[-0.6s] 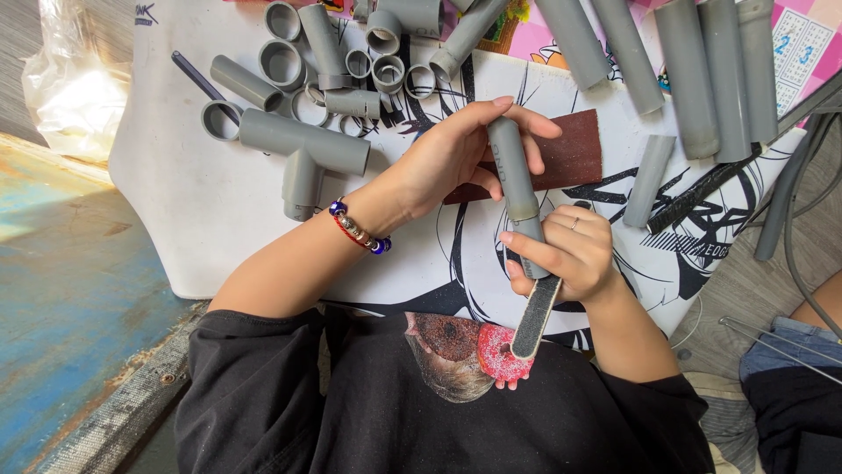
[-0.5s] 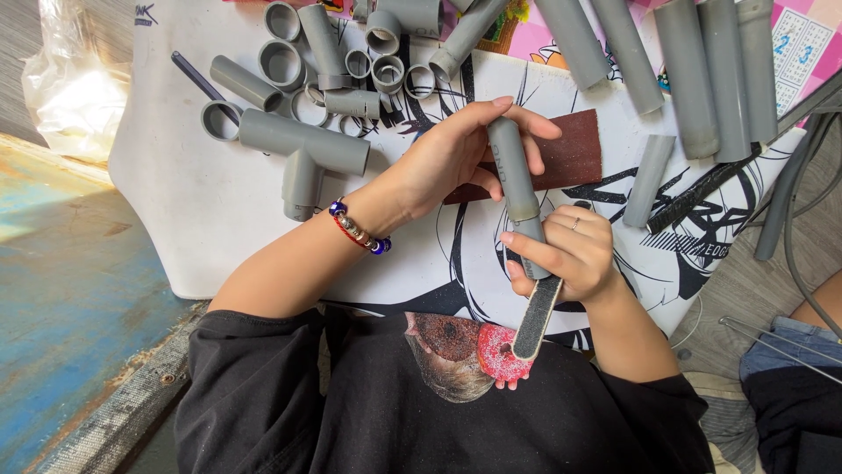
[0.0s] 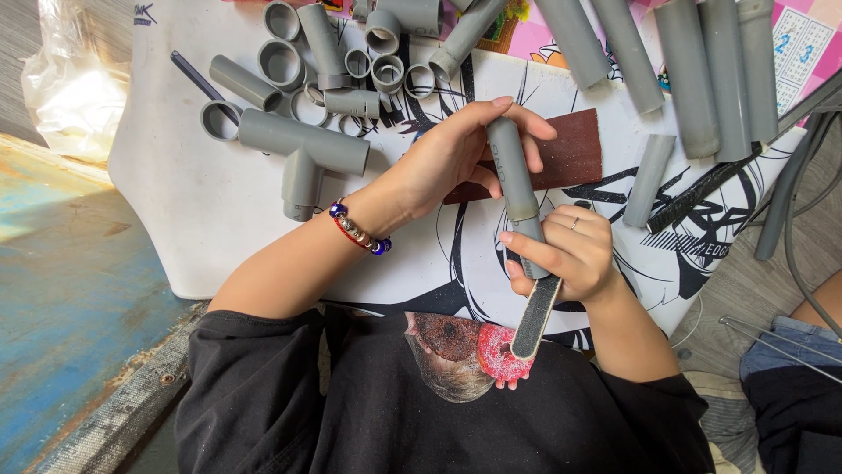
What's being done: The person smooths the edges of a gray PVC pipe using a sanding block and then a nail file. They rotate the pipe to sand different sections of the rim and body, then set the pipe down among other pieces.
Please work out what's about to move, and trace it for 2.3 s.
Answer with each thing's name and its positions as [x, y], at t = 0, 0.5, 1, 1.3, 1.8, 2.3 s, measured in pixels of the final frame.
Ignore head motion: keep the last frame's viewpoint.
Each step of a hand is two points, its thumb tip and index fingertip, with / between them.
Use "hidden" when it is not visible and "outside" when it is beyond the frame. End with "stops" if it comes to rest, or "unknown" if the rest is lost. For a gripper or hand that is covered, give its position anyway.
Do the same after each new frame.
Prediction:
gray PVC pipe: [518, 196] [510, 195] [510, 196] [509, 196] [511, 193] [535, 177]
left hand: [501, 99]/[550, 133] [502, 101]/[542, 130] [503, 103]/[542, 129] [502, 103]/[540, 129] [500, 101]/[545, 136] [549, 172]/[558, 187]
right hand: [511, 253]/[499, 232] [498, 249]/[487, 229] [495, 252]/[489, 232] [495, 251]/[487, 232] [498, 249]/[489, 229] [501, 247]/[500, 215]

